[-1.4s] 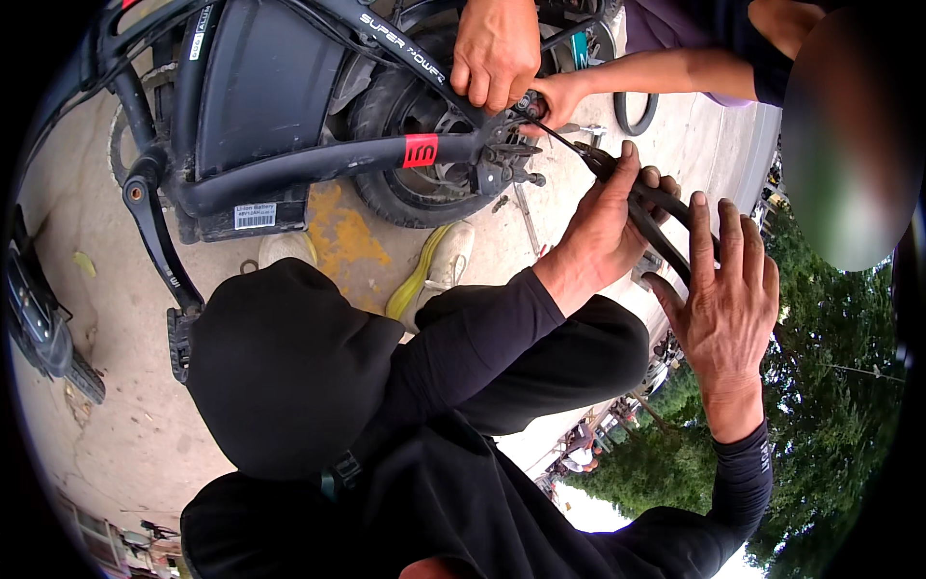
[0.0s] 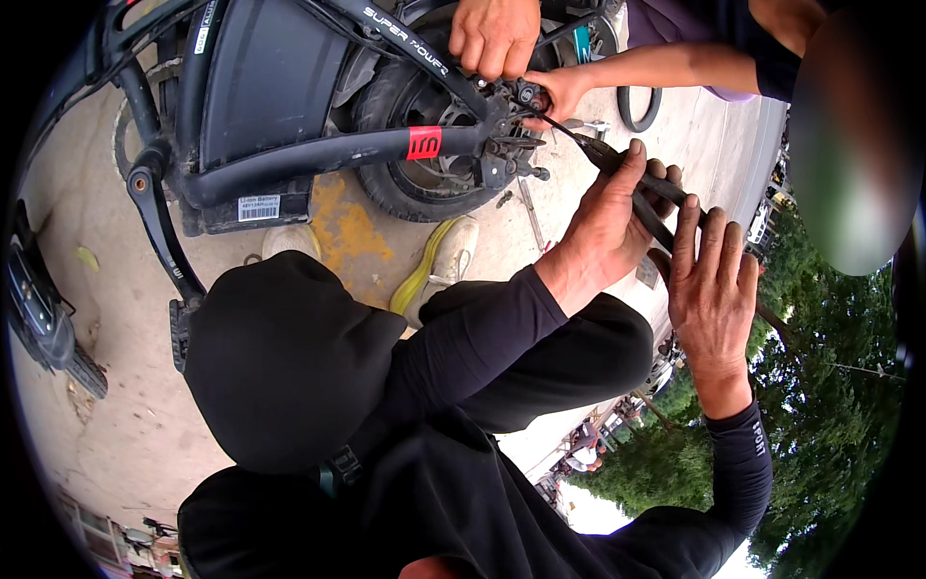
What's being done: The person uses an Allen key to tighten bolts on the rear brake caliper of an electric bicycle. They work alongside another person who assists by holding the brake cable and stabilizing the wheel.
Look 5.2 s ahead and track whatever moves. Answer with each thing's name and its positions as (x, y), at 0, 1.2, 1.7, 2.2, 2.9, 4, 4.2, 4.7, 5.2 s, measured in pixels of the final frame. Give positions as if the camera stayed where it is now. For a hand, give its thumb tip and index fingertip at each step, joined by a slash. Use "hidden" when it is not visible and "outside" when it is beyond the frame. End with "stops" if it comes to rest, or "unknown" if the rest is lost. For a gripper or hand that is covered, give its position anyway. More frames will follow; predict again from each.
right hand: (668, 253)/(694, 200) (678, 229)/(684, 229) (700, 206)/(679, 239) (676, 242)/(687, 247) (682, 240)/(709, 188) (677, 256)/(698, 203) (689, 212)/(681, 231) (692, 213)/(679, 241) (673, 244)/(687, 228)

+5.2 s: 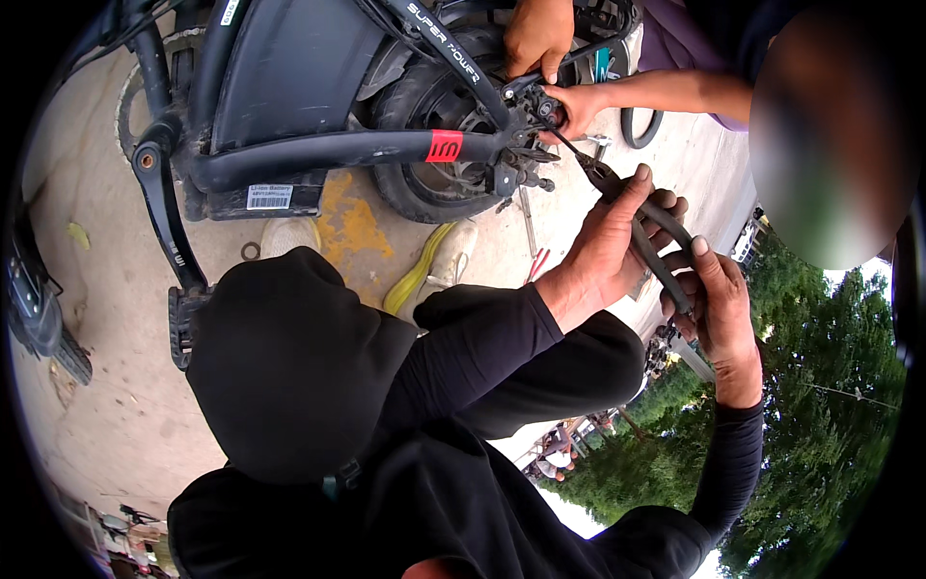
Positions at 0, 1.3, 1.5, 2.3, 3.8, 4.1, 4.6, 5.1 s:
pliers with dark green handles: (637, 213) (638, 197) (649, 210) (641, 201) (665, 221) (674, 230) (715, 263) (662, 191)
left hand: (641, 172)/(653, 187) (637, 160)/(643, 168) (641, 171)/(648, 180) (636, 168)/(643, 172) (664, 190)/(680, 165) (677, 208)/(674, 184) (757, 274)/(745, 248) (636, 181)/(639, 146)
right hand: (676, 266)/(688, 251) (672, 284)/(701, 226) (689, 258)/(692, 246) (672, 277)/(715, 213) (672, 289)/(696, 232) (676, 310)/(664, 239) (685, 280)/(660, 259) (742, 206)/(696, 198)

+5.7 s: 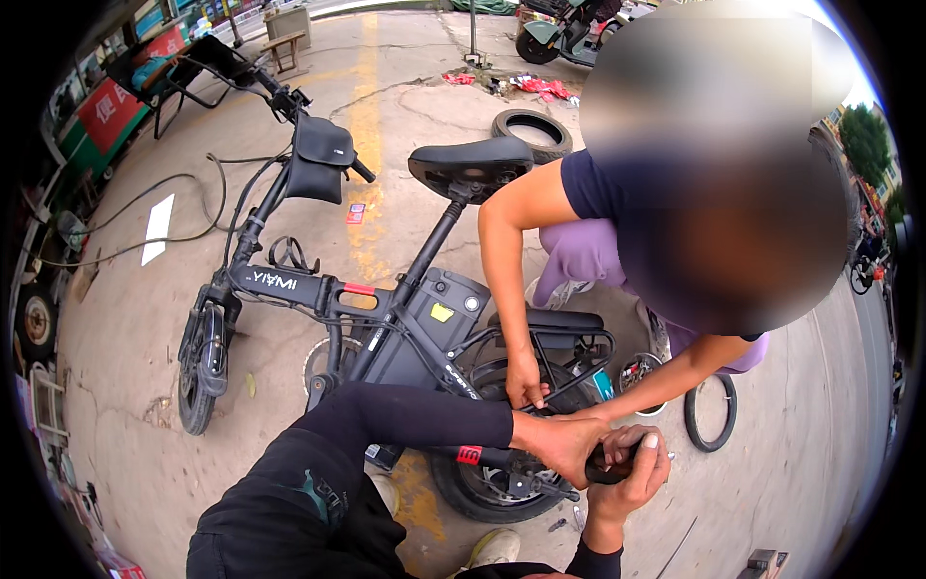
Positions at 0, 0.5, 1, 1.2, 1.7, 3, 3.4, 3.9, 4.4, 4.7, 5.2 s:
pliers with dark green handles: (608, 463) (625, 419) (486, 392) (477, 391) (483, 389) (472, 389) (476, 390) (472, 385) (471, 383) (472, 383) (468, 377)
black kickstand: (557, 491) (557, 491) (557, 491) (557, 491) (557, 491) (557, 491) (545, 493) (506, 518) stops
left hand: (583, 493)/(606, 467) (629, 447)/(629, 415) (477, 413)/(481, 389) (470, 405)/(474, 384) (472, 401)/(482, 375) (472, 405)/(476, 383) (473, 403)/(475, 381) (466, 400)/(474, 377) (464, 407)/(467, 382) (467, 404)/(472, 376) (464, 403)/(472, 362)
right hand: (656, 432)/(625, 449) (701, 423)/(645, 367) (480, 509)/(468, 506) (478, 507)/(468, 506) (479, 508)/(469, 511) (610, 484)/(616, 478) (543, 503)/(555, 502) (475, 533)/(458, 531) (613, 463)/(603, 461) (579, 486)/(581, 484) (504, 506)/(498, 508)

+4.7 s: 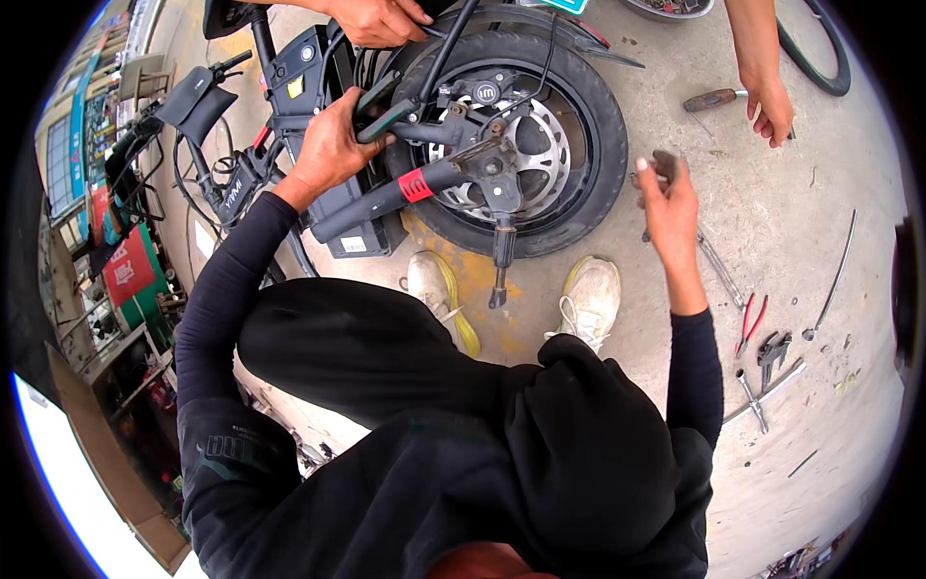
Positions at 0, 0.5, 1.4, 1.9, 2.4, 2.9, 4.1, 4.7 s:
pliers with dark green handles: (373, 114) (365, 113) (364, 117) (364, 116) (371, 117) (373, 115) (654, 297) (647, 334)
black folding electric bicycle: (294, 142) (291, 137) (291, 129) (295, 132) (297, 133) (288, 141) (323, 148) (323, 148)
left hand: (388, 137)/(367, 108) (383, 139)/(359, 96) (381, 144)/(360, 109) (384, 142)/(357, 109) (386, 147)/(364, 113) (388, 143)/(365, 114) (626, 298)/(644, 277) (620, 318)/(629, 314)
right hand: (640, 160)/(654, 155) (558, 226)/(564, 228) (573, 219)/(578, 227) (587, 223)/(604, 210) (610, 181)/(615, 195) (631, 185)/(631, 178) (663, 348)/(672, 343) (699, 310)/(714, 301)

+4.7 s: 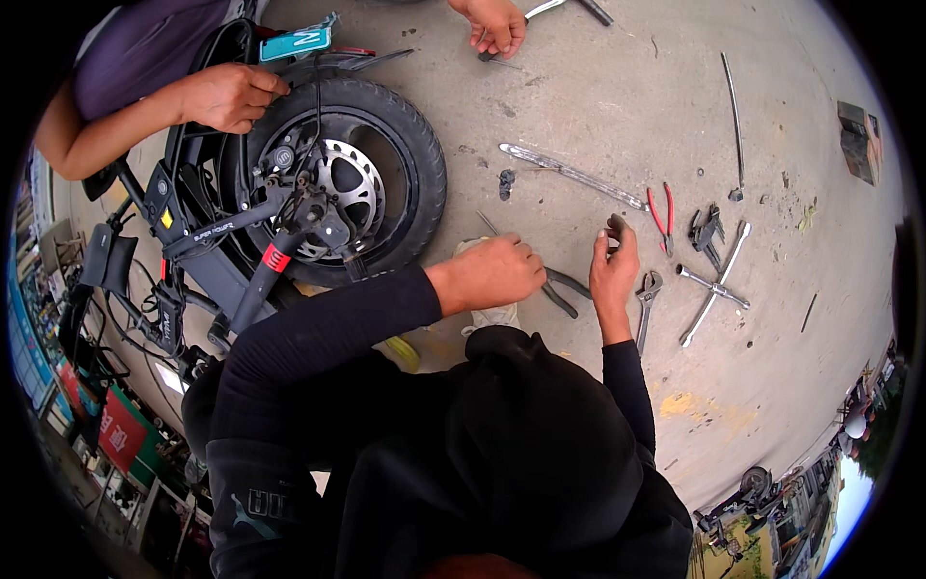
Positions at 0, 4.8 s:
left hand: (516, 282)/(523, 274) (280, 259)/(247, 237)

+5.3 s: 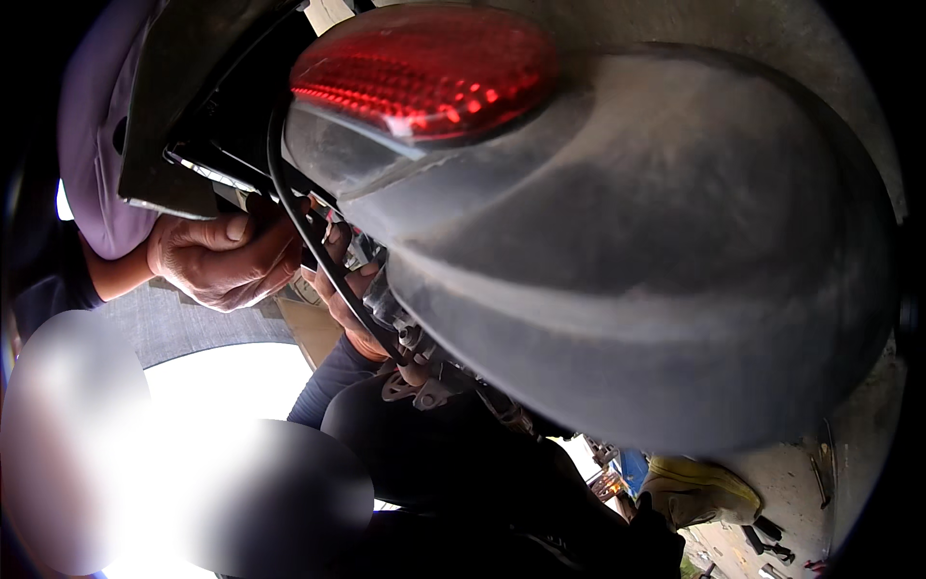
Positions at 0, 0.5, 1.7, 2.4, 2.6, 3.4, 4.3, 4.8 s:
Allen key: hidden hidden (416, 390) (393, 359) (380, 365) (367, 338) (409, 305) (434, 284)
left hand: (397, 296)/(368, 256) (396, 276)/(386, 236) (356, 365)/(338, 342) (403, 288)/(404, 254) (396, 297)/(398, 270) (419, 277)/(423, 244) (416, 264)/(434, 248) (430, 272)/(447, 228)

